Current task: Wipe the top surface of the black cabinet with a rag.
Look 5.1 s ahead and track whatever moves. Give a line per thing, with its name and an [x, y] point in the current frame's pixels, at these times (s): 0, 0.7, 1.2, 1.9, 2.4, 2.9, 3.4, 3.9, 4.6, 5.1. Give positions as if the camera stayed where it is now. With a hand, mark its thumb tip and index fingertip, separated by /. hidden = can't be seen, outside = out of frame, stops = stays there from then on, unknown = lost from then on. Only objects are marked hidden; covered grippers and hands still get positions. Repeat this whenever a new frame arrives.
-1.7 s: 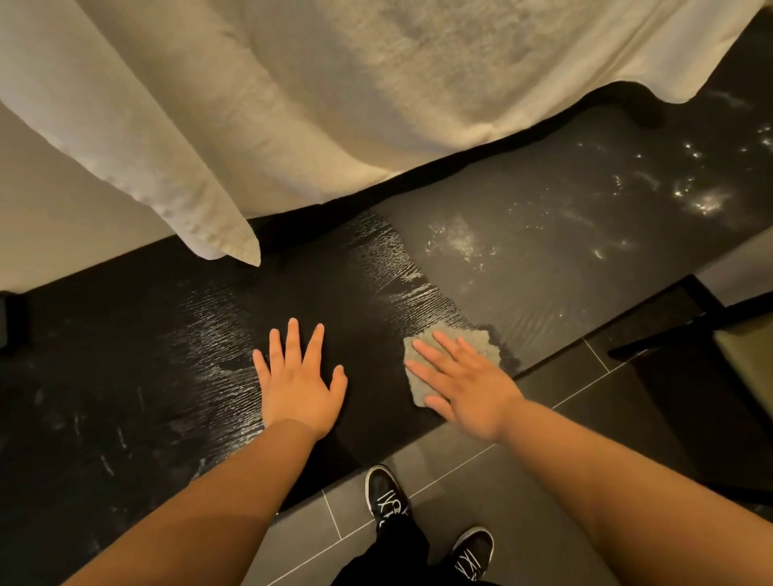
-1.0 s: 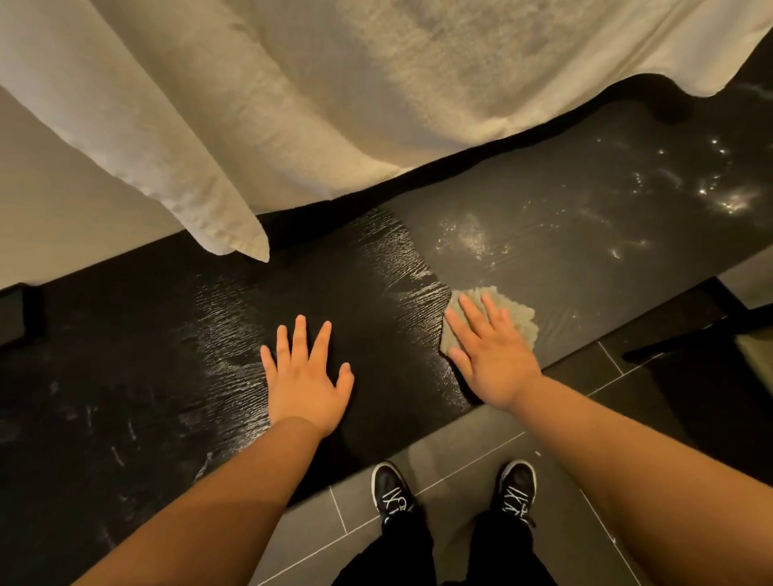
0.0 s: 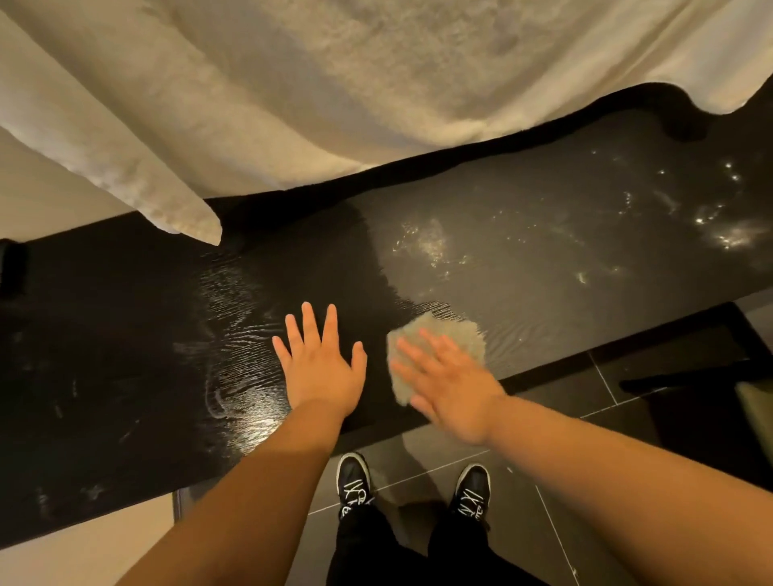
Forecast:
grey-green rag: [435, 355] [430, 315] [434, 299] [441, 321] [421, 310] [412, 297] [425, 288] [438, 278] [443, 272] [428, 268]
right hand: [413, 392]/[397, 355] [420, 346]/[400, 321] [418, 329]/[401, 301] [424, 360]/[407, 326] [401, 348]/[388, 315] [392, 338]/[379, 299] [400, 321]/[392, 286] [417, 305]/[409, 276] [422, 303]/[411, 273] [412, 301]/[398, 274]

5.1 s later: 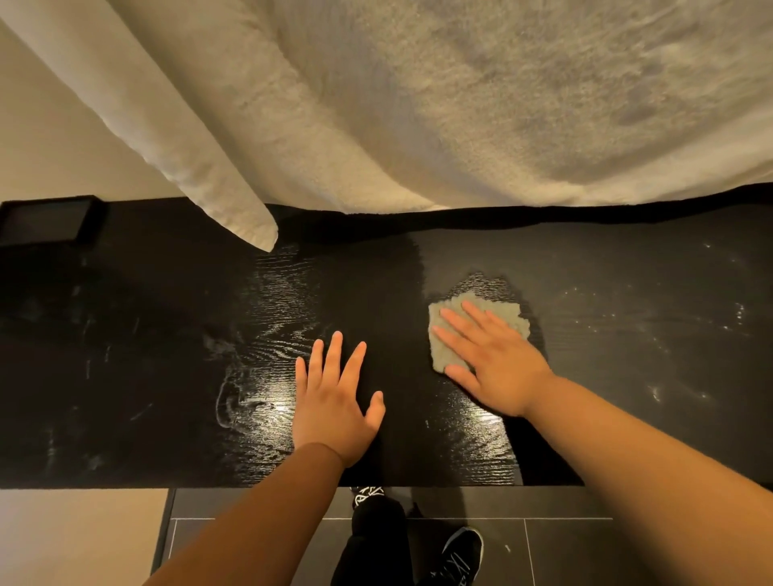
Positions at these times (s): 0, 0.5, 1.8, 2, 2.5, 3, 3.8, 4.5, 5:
grey-green rag: [476, 332] [467, 340] [455, 287] [476, 279] [471, 256] [476, 253] [440, 251] [465, 251] [475, 262]
left hand: [378, 391]/[359, 343] [378, 390]/[359, 343] [378, 321]/[372, 278] [379, 319]/[373, 277] [378, 318]/[373, 275] [382, 303]/[371, 269] [379, 288]/[362, 253] stops
right hand: [449, 365]/[442, 328] [440, 376]/[434, 335] [425, 307]/[426, 274] [449, 296]/[450, 266] [444, 269]/[447, 239] [449, 267]/[448, 238] [417, 265]/[407, 241] [436, 270]/[438, 236] [446, 286]/[448, 253]

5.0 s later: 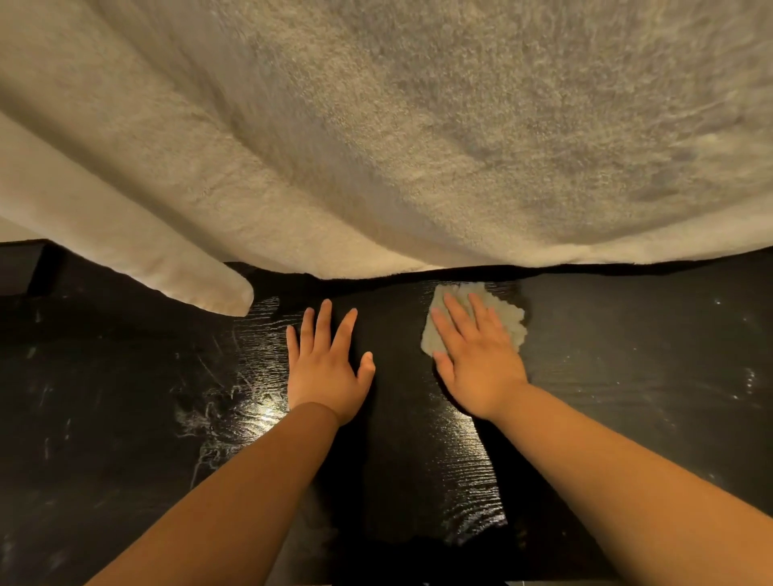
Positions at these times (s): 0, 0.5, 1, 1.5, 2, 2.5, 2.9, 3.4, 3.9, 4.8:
grey-green rag: [472, 321] [489, 341] [508, 363] [534, 333] [550, 309] [579, 315] [555, 356] [589, 363] [602, 408] [587, 474]
left hand: [366, 351]/[348, 309] [366, 350]/[348, 308] [367, 350]/[350, 308] [458, 345]/[438, 300] [455, 346]/[436, 302] [455, 346]/[437, 302] [457, 345]/[438, 302] [457, 345]/[438, 301] [463, 359]/[454, 318] [465, 425]/[465, 369]
right hand: [440, 350]/[443, 309] [458, 371]/[458, 327] [475, 397]/[471, 348] [502, 362]/[496, 318] [523, 325]/[515, 287] [553, 339]/[544, 301] [532, 390]/[517, 347] [559, 387]/[554, 344] [566, 424]/[573, 378] [549, 496]/[553, 445]

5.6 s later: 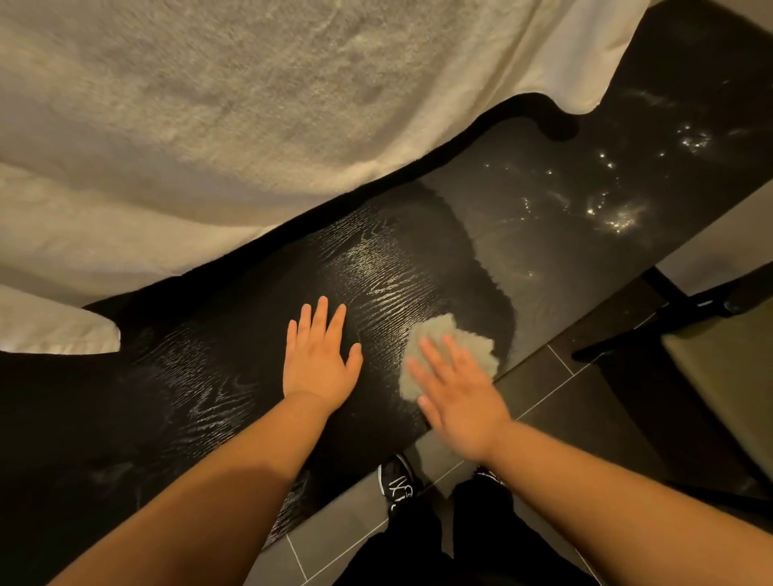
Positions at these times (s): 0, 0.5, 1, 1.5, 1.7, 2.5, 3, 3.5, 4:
grey-green rag: [446, 358] [456, 356] [484, 335] [520, 313] [547, 293] [528, 273] [507, 269] [501, 268] [497, 256]
left hand: [355, 342]/[338, 304] [354, 344]/[337, 308] [414, 344]/[401, 301] [437, 319]/[419, 283] [446, 303]/[421, 269] [435, 280]/[407, 252] stops
right hand: [422, 395]/[414, 358] [426, 391]/[424, 354] [454, 365]/[448, 331] [491, 341]/[482, 310] [525, 318]/[513, 287] [513, 303]/[496, 273] [498, 295]/[479, 271] [495, 298]/[474, 275] [493, 290]/[469, 265]

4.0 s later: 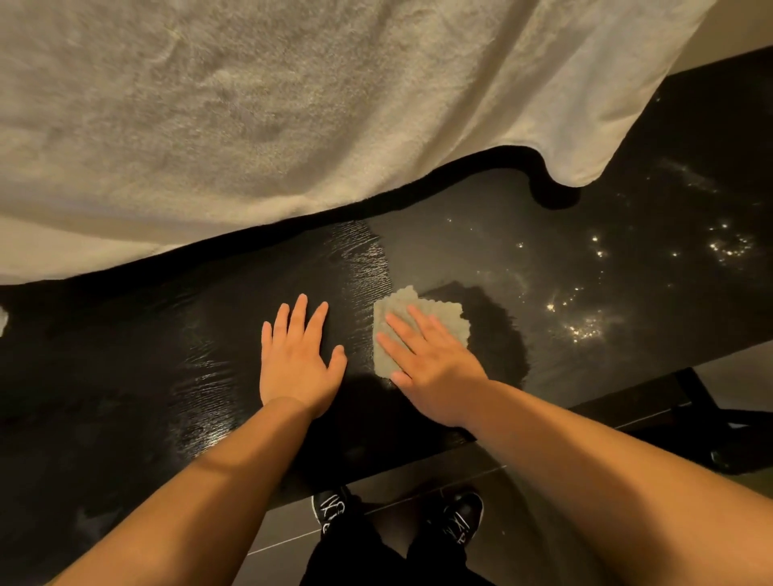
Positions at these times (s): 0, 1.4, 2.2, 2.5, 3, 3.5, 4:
grey-green rag: [418, 332] [415, 308] [466, 261] [414, 278] [411, 260] [401, 258] [410, 236]
left hand: [337, 343]/[320, 302] [337, 344]/[321, 302] [328, 297]/[317, 262] [329, 300]/[318, 263] [328, 299]/[316, 263] [333, 268]/[318, 236] [339, 258]/[325, 225]
right hand: [398, 371]/[385, 333] [392, 339]/[386, 302] [433, 272]/[451, 242] [394, 306]/[386, 275] [387, 286]/[380, 255] [383, 281]/[374, 258] [390, 261]/[384, 231]

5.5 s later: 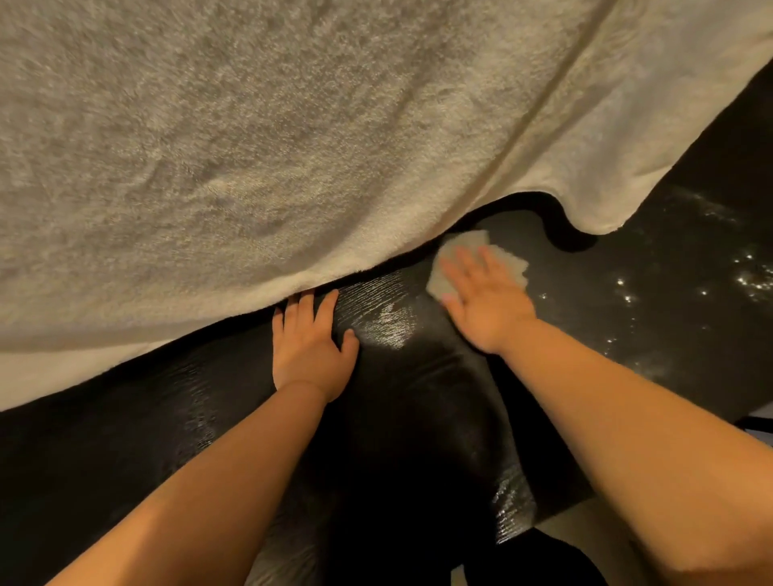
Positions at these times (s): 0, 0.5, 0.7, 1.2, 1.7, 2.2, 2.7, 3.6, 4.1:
grey-green rag: [476, 271] [504, 284] [543, 269] [527, 236] [527, 240] [529, 272] [536, 315] [568, 359] [598, 384]
left hand: [350, 329]/[330, 291] [354, 327]/[338, 296] [407, 311]/[388, 277] [434, 311]/[409, 275] [435, 311]/[408, 276] [432, 312]/[407, 277] [434, 311]/[408, 276] [468, 365]/[455, 328] [491, 401]/[480, 348]
right hand: [448, 290]/[451, 255] [477, 308]/[472, 272] [507, 273]/[512, 247] [502, 247]/[501, 223] [497, 258]/[495, 232] [509, 305]/[493, 279] [524, 354]/[498, 323] [535, 390]/[525, 353] [559, 420]/[544, 383]

